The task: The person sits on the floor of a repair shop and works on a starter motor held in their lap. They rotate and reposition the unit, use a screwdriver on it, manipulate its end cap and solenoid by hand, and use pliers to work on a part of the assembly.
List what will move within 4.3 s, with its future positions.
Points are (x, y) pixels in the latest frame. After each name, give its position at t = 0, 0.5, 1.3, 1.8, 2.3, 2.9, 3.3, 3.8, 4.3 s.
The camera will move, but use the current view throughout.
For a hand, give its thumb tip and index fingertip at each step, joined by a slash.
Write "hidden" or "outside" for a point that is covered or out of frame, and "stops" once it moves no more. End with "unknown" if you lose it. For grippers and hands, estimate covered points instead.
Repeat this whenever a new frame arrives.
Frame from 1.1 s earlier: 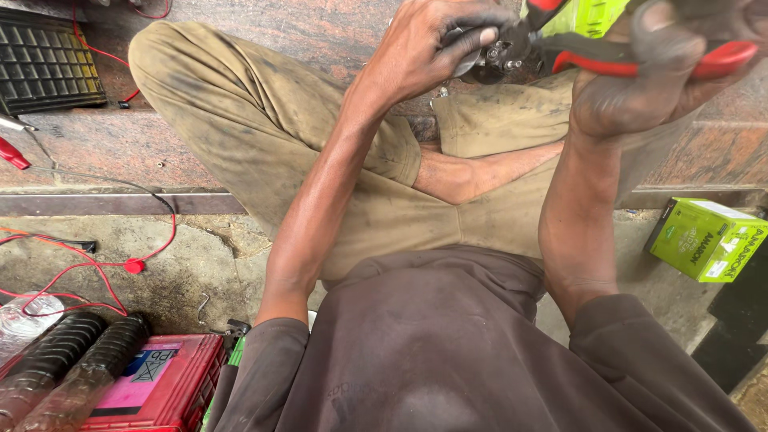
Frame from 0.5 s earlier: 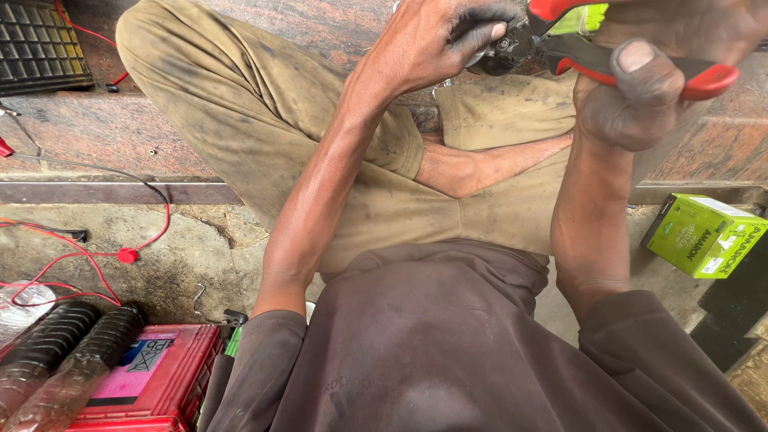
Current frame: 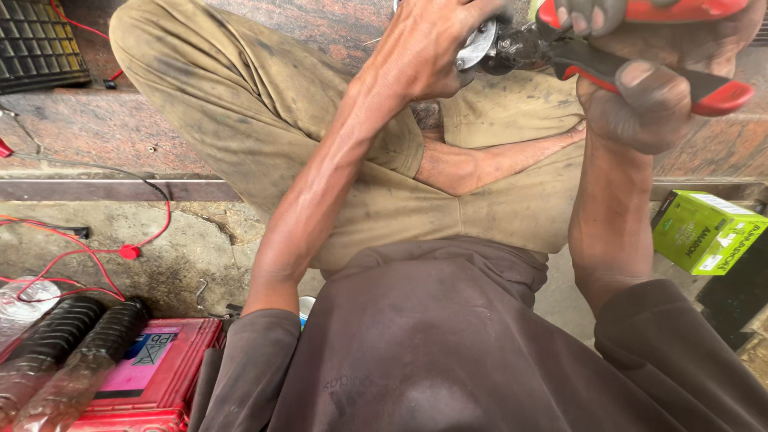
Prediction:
black and silver starter motor: (490, 42) (482, 47) (494, 44) (494, 44) (498, 44) (503, 45) (499, 47) (495, 36) (504, 28)
red and black pliers: (612, 62) (634, 48) (599, 73) (597, 83) (689, 46) (592, 79) (571, 84) (585, 75) (601, 54)
left hand: (460, 56)/(503, 2) (453, 66)/(494, 14) (473, 63)/(518, 15) (466, 71)/(513, 11) unknown
right hand: (629, 70)/outside (626, 64)/outside (643, 77)/outside (641, 103)/(672, 19) outside/(760, 55) (652, 69)/outside (599, 89)/(741, 47) (599, 97)/(640, 18) (653, 55)/(727, 10)

